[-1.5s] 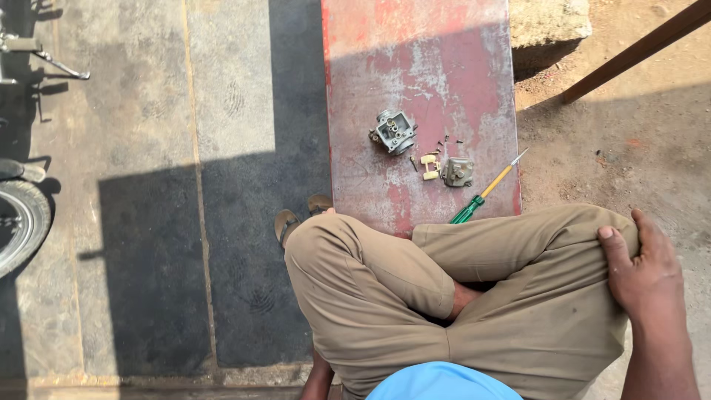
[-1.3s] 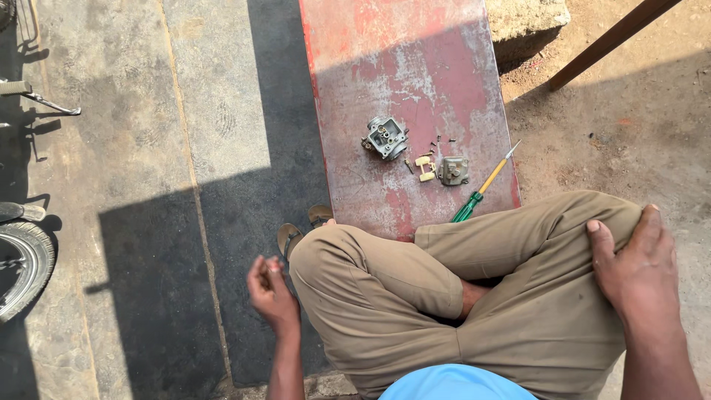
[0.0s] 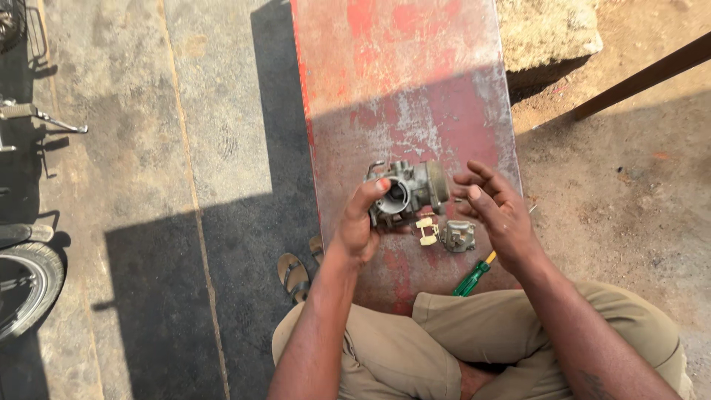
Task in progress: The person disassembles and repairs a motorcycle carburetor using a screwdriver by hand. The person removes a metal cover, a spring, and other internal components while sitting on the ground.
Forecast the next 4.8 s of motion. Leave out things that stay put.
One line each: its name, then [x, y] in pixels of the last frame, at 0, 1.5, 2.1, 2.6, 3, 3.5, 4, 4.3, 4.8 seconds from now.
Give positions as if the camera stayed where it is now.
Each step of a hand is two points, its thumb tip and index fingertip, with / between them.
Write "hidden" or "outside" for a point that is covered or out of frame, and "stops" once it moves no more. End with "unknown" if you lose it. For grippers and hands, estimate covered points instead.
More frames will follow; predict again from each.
grey metal carburetor body: [407, 190] [440, 208] [375, 183] [375, 177] [374, 185] [383, 186] [403, 196] [395, 187] [404, 192]
green screwdriver handle: [471, 279] [471, 279] [471, 279] [472, 277] [480, 259] [546, 240] [686, 321] [581, 296] [528, 331]
yellow-sleeved screwdriver shaft: [492, 256] [492, 256] [492, 256] [501, 237] [527, 243] [512, 200] [543, 306] [492, 295] [460, 342]
left hand: [393, 188]/[408, 182] [440, 210]/[432, 174] [349, 176]/[379, 162] [353, 166]/[384, 152] [353, 170]/[387, 158] [365, 174]/[396, 162] [392, 182]/[399, 168] [382, 168]/[406, 166] [391, 174]/[411, 171]
right hand: [466, 194]/[467, 171] [433, 236]/[494, 172] [501, 235]/[516, 224] [478, 259]/[481, 248] [484, 239]/[500, 234] [558, 231]/[564, 215] outside [598, 273]/[610, 260] [536, 294]/[570, 266]

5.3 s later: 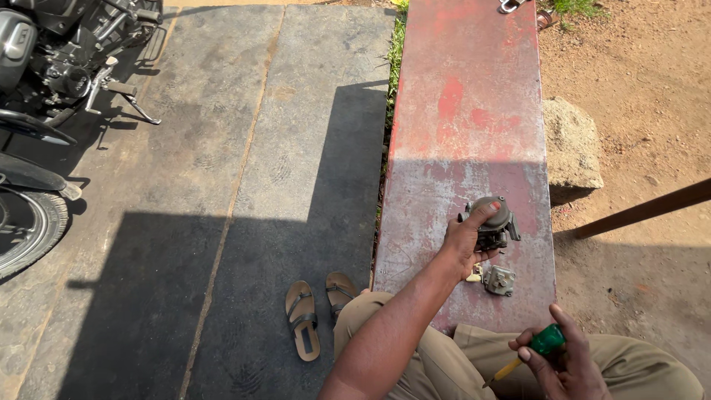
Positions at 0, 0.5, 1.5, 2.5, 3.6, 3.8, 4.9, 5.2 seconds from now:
grey metal carburetor body: [491, 223] [514, 231] [529, 235] [534, 236] [497, 223] [495, 224] [447, 228] [449, 232]
green screwdriver handle: [543, 343] outside outside outside [633, 279] [594, 289] [694, 285] [697, 280]
yellow-sleeved screwdriver shaft: [504, 371] [598, 215] [686, 296] [629, 259] hidden hidden [600, 262] [595, 261]
left hand: [493, 206]/[490, 216] [514, 221]/[498, 221] [516, 225]/[523, 231] [525, 229]/[520, 231] [482, 211]/[487, 219] [480, 210]/[485, 220] [442, 207]/[433, 222] [448, 220]/[413, 217]
right hand: [527, 347]/[561, 307] [654, 220]/outside outside [710, 335]/outside [598, 292]/[592, 264] [556, 302]/[545, 270] [647, 273]/[669, 276] [636, 272]/[656, 268]

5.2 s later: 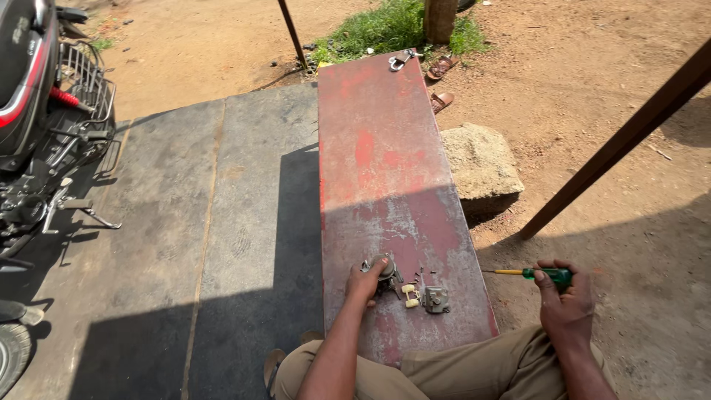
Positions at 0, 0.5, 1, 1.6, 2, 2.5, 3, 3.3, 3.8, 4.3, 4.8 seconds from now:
green screwdriver handle: [548, 274] [540, 282] [528, 280] [417, 312] [437, 294] [443, 274] [457, 291] [494, 284] [438, 309] [480, 295] [437, 348]
yellow-sleeved screwdriver shaft: [504, 271] [501, 279] [491, 279] [386, 270] [369, 243] [414, 279] [420, 283] [424, 291] [413, 276] [380, 258] [379, 252]
left hand: [385, 261]/[357, 266] [389, 266]/[357, 260] [390, 265]/[358, 256] [379, 259]/[390, 258] [362, 247]/[362, 238] [400, 292]/[417, 271] [414, 290]/[426, 278] [419, 296]/[431, 285] [410, 275]/[417, 264] [380, 262]/[384, 252] [379, 258]/[381, 246]
right hand: [539, 273]/[555, 264] [530, 279]/[546, 268] [519, 279]/[534, 268] [419, 317]/[425, 304] [429, 303]/[431, 293] [445, 284]/[444, 264] [444, 279]/[440, 276] [482, 257]/[479, 270] [438, 274]/[422, 292] [487, 271]/[456, 278] [438, 364]/[446, 350]

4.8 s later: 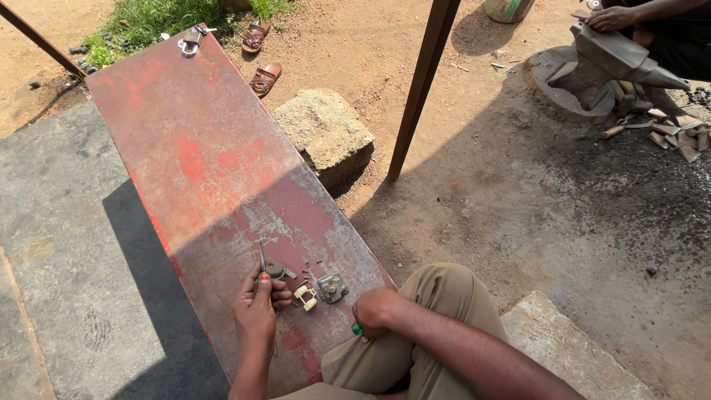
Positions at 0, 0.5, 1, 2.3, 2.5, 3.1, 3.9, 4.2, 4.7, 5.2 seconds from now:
green screwdriver handle: [359, 328] [343, 272] [330, 275] [334, 288] [329, 287] [332, 287] [331, 279] [324, 289] [319, 265] [339, 251]
yellow-sleeved screwdriver shaft: [264, 270] [290, 276] [312, 282] [285, 313] [286, 307] [285, 304] [289, 289] [294, 293] [285, 285] [301, 280]
left hand: [266, 278]/[265, 262] [287, 281]/[286, 267] [309, 292]/[314, 270] [307, 309]/[321, 287] [306, 307]/[320, 288] [310, 300]/[314, 286] [280, 296]/[280, 282] [290, 300]/[290, 286] [284, 291]/[283, 280] [294, 290]/[291, 279]
right hand: [365, 342]/[368, 325] [335, 282]/[335, 260] [326, 286]/[321, 266] [336, 291]/[329, 281] [338, 294]/[327, 285] [336, 294]/[328, 282] [331, 290]/[325, 274] [326, 281]/[320, 279] [333, 264]/[327, 248] [338, 255]/[340, 227]

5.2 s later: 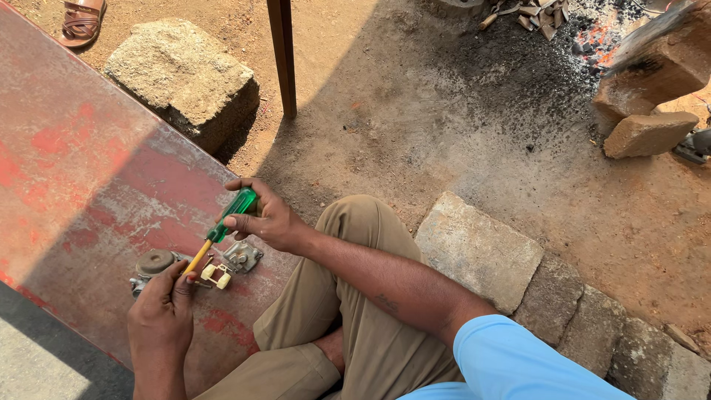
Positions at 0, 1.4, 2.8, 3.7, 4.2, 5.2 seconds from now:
grey metal carburetor body: [154, 269] [182, 264] [277, 287] [293, 303] [299, 310] [284, 294]
green screwdriver handle: [232, 214] [276, 187] [274, 165] [276, 172] [284, 174] [293, 173]
yellow-sleeved screwdriver shaft: [196, 260] [231, 234] [235, 215] [238, 228] [244, 234] [250, 235]
left hand: [190, 273]/[185, 263] [217, 270]/[146, 251] [286, 288]/[276, 266] [298, 311]/[295, 285] [304, 314]/[300, 281] [296, 287]/[281, 273]
right hand: [230, 220]/[227, 188] [268, 195]/[282, 157] [268, 170]/[289, 134] [267, 176]/[287, 138] [275, 178]/[296, 141] [285, 174]/[304, 137]

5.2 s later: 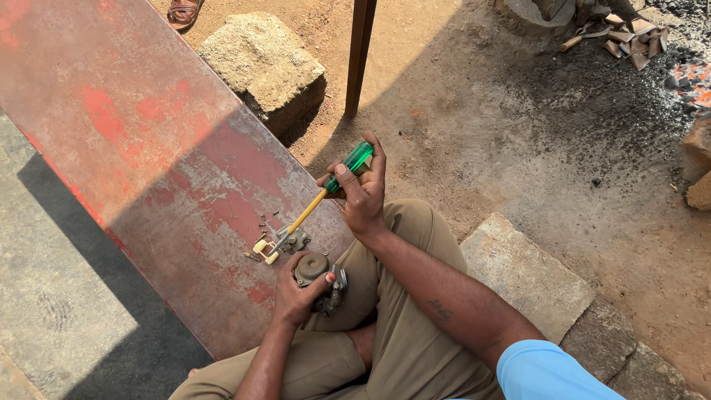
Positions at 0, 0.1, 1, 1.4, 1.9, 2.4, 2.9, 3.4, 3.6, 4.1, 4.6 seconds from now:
grey metal carburetor body: [320, 280] [319, 279] [335, 279] [337, 278] [335, 275] [337, 276] [340, 280] [338, 279] [341, 280] [347, 282] [351, 288]
green screwdriver handle: [349, 167] [347, 166] [350, 184] [309, 196] [317, 194] [316, 178] [314, 203] [320, 208] [331, 197] [332, 218] [386, 194]
yellow-sleeved screwdriver shaft: [300, 219] [298, 221] [314, 258] [288, 267] [296, 257] [299, 251] [298, 264] [296, 264] [308, 259] [305, 271] [344, 256]
left hand: [332, 276]/[319, 259] [330, 276]/[319, 259] [349, 280]/[334, 257] [351, 283]/[335, 255] [348, 280]/[336, 252] [349, 279]/[336, 252] [354, 286]/[338, 256] [352, 282]/[338, 258] [354, 283]/[339, 259] [362, 287]/[343, 259] [364, 298]/[349, 266]
right hand: [342, 166]/[365, 134] [341, 166]/[364, 133] [366, 177]/[342, 163] [312, 199]/[310, 152] [314, 178]/[312, 168] [325, 149]/[315, 166] [321, 172]/[309, 177] [332, 177]/[328, 184] [345, 163]/[337, 179] [352, 199]/[346, 202] [408, 164]/[385, 183]

